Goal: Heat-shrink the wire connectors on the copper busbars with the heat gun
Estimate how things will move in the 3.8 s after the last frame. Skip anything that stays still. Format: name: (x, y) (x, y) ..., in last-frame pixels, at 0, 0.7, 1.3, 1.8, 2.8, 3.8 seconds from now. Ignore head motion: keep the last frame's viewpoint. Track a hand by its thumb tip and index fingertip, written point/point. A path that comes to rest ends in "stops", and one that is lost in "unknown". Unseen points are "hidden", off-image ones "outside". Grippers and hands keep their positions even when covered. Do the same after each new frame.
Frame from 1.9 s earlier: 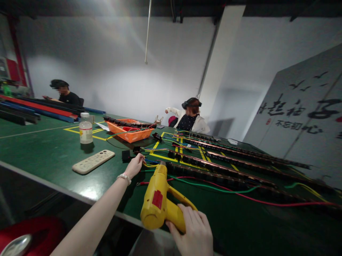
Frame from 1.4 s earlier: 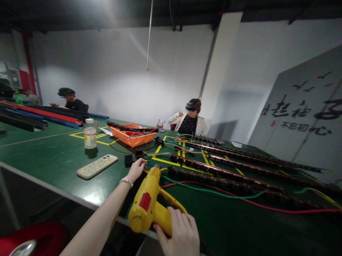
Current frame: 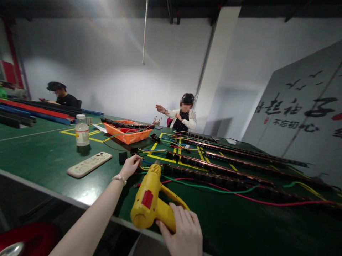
yellow heat gun: (151, 199) (152, 200) (133, 195) (136, 198) (151, 199) (142, 198)
right hand: (160, 219)/(170, 205) (161, 221)/(171, 207) (141, 216)/(152, 200) (143, 218)/(155, 200) (159, 218)/(170, 201) (150, 215)/(161, 202)

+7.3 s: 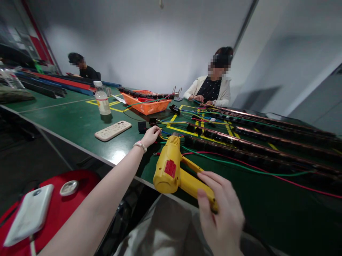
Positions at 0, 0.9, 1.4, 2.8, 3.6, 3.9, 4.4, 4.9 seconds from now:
yellow heat gun: (173, 168) (157, 161) (166, 165) (172, 171) (157, 166) (162, 168) (179, 172) (175, 170)
right hand: (201, 198)/(201, 183) (167, 160)/(168, 167) (178, 164)/(179, 171) (184, 190)/(190, 172) (166, 185)/(174, 168) (172, 184)/(179, 169) (189, 189)/(198, 175) (183, 189)/(193, 176)

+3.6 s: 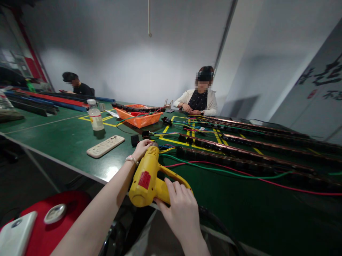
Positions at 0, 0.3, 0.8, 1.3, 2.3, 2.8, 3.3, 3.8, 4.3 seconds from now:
yellow heat gun: (149, 179) (154, 181) (171, 183) (167, 182) (149, 176) (160, 178) (169, 180) (158, 177) (146, 175)
left hand: (154, 144)/(153, 144) (153, 143)/(154, 144) (153, 142)/(153, 144) (153, 142)/(154, 144) (152, 142)/(153, 144) (153, 142)/(154, 144) (153, 143)/(154, 145) (152, 143)/(154, 145) (153, 139)/(152, 137)
right hand: (158, 198)/(165, 180) (164, 197)/(171, 180) (181, 200)/(188, 184) (175, 201)/(183, 187) (158, 193)/(165, 177) (172, 194)/(177, 180) (180, 196)/(186, 182) (167, 194)/(174, 181) (155, 192)/(163, 177)

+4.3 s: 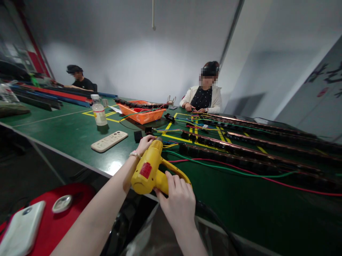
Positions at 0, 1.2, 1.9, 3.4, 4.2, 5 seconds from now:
yellow heat gun: (150, 171) (172, 174) (160, 172) (169, 174) (153, 170) (156, 171)
left hand: (156, 136)/(156, 133) (155, 140)/(157, 141) stops
right hand: (159, 187)/(167, 173) (181, 192)/(189, 179) (169, 190)/(175, 177) (180, 194)/(186, 178) (161, 188)/(168, 172) (166, 188)/(172, 173)

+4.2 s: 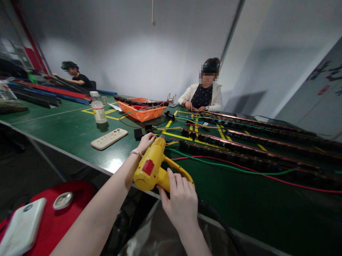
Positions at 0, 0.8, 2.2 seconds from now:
left hand: (157, 137)/(157, 139) (156, 139)/(157, 139) (154, 129)/(158, 136)

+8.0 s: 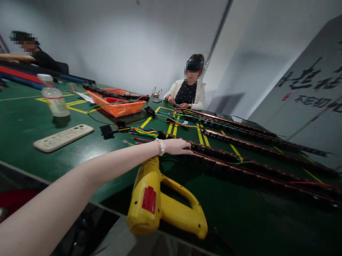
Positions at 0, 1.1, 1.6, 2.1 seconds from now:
yellow heat gun: (152, 199) (152, 199) (148, 198) (167, 204)
black and copper busbar with red and green wires: (251, 174) (231, 194) stops
left hand: (190, 153)/(187, 150) (131, 144)/(136, 143) (131, 142)/(137, 141) (128, 145)/(129, 147)

